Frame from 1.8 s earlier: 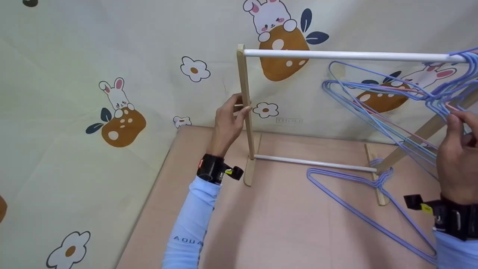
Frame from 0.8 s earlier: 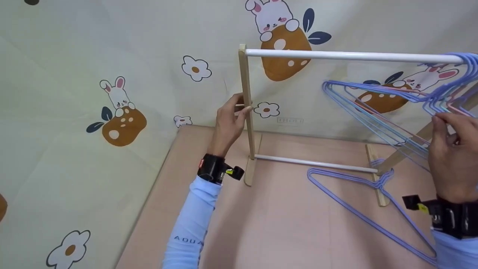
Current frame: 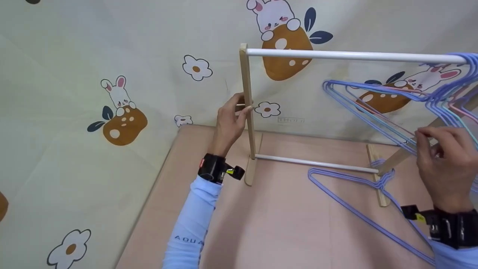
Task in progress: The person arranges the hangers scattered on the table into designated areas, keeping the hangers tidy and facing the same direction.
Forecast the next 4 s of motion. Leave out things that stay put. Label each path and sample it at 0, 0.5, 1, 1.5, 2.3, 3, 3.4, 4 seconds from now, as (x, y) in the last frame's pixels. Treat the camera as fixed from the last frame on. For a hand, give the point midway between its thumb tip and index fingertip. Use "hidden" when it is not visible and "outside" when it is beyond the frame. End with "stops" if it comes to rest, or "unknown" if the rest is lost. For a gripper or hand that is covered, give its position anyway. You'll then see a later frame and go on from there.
blue wire hanger: hidden hidden hidden (374, 205) (375, 204) (376, 204) (378, 204) (387, 206)
right hand: (420, 133) (377, 163) (375, 177) (388, 192) (386, 199) (387, 198) (390, 196) (401, 198)

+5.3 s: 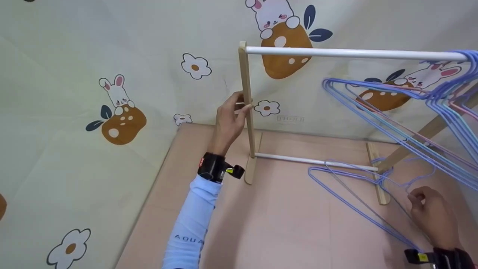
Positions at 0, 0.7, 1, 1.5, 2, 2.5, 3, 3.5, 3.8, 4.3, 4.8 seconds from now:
blue wire hanger: (393, 207) (379, 200) (375, 195) (374, 188) (370, 179) (376, 166) (385, 156) (391, 151) (398, 145) (409, 130) (418, 110)
right hand: (408, 199) (391, 193) (384, 187) (383, 179) (379, 169) (389, 159) (398, 151) (409, 146) (419, 140) (437, 127) (449, 114)

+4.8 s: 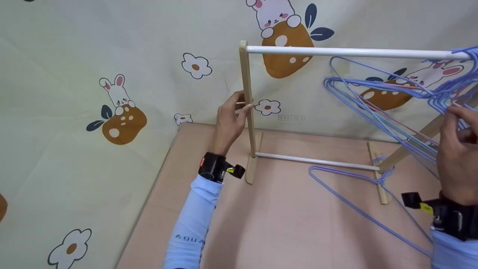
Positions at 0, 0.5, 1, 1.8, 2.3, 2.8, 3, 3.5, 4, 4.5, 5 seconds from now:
blue wire hanger: (420, 109) (417, 110) (415, 120) (414, 122) (414, 122) (414, 122) hidden hidden hidden hidden hidden
right hand: (452, 113) (444, 111) (439, 114) (436, 127) (413, 139) (392, 150) (389, 154) (389, 165) (389, 174) (386, 186) (384, 192)

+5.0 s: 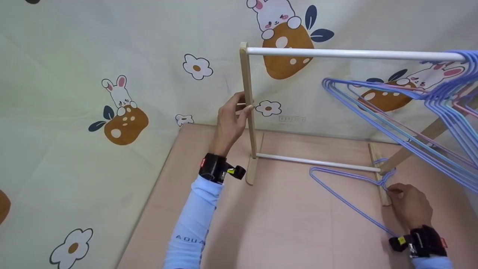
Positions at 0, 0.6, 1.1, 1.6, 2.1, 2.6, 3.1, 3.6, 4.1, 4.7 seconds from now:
blue wire hanger: (375, 204) (376, 203) (378, 203) (378, 203) (378, 204) (385, 203) (390, 205) (394, 207) (394, 204) (381, 197)
right hand: (385, 193) (388, 195) (391, 197) (390, 196) (390, 196) (398, 194) (404, 199) (410, 199) (410, 195) (395, 186)

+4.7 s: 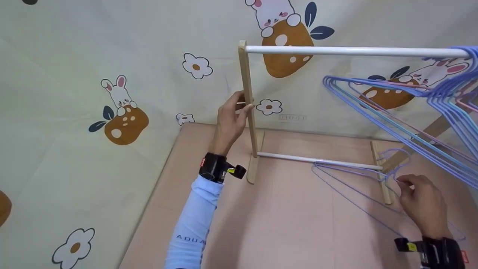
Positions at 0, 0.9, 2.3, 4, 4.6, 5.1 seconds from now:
blue wire hanger: (382, 196) (375, 177) (391, 148) (417, 105) (411, 116) (414, 119)
right hand: (397, 185) (385, 165) (407, 135) (444, 102) (428, 108) (437, 109)

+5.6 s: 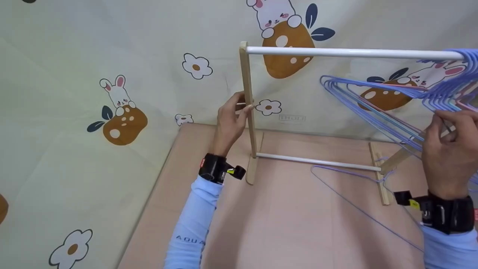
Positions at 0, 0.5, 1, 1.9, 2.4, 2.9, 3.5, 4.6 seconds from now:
right hand: (443, 113) (437, 125) (406, 141) (380, 172) (391, 178) (393, 185) (386, 193) (388, 195)

